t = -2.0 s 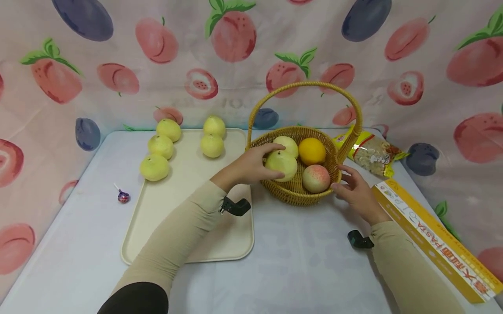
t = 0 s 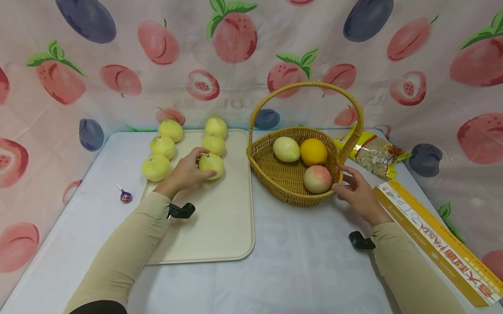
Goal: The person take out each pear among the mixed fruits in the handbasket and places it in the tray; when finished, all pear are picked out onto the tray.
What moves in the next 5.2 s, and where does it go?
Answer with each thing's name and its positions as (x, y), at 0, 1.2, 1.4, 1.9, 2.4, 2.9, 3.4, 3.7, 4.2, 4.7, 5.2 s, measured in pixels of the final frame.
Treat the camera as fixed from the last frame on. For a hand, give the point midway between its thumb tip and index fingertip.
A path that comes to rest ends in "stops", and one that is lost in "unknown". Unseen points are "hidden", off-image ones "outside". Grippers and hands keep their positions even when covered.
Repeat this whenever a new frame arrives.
yellow-green pear: (287, 149) (287, 149) (287, 149) (287, 149) (287, 149) (287, 149) (286, 150) (288, 150) (289, 151) (292, 151) (295, 161)
left hand: (214, 162) (214, 158) (214, 155) (215, 151) (242, 161) (274, 159) (293, 152) (298, 151) (299, 152) (296, 152) (298, 159)

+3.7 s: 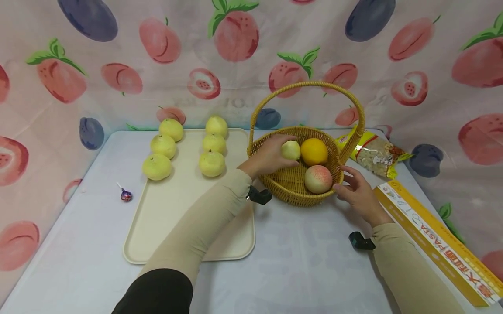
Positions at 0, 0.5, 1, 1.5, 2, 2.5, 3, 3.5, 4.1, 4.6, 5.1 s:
yellow-green pear: (288, 150) (290, 150) (293, 151) (296, 160) (297, 161) (296, 162) (298, 153) (293, 156) (280, 167) (258, 171) (233, 169)
left hand: (300, 151) (300, 152) (297, 152) (299, 159) (300, 160) (300, 161) (303, 152) (298, 154) (285, 165) (263, 166) (237, 166)

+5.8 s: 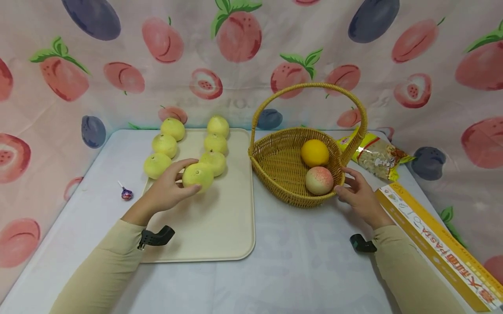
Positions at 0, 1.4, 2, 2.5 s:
yellow-green pear: (198, 177) (181, 182) (185, 171) (186, 167)
left hand: (201, 173) (181, 178) (186, 167) (186, 164)

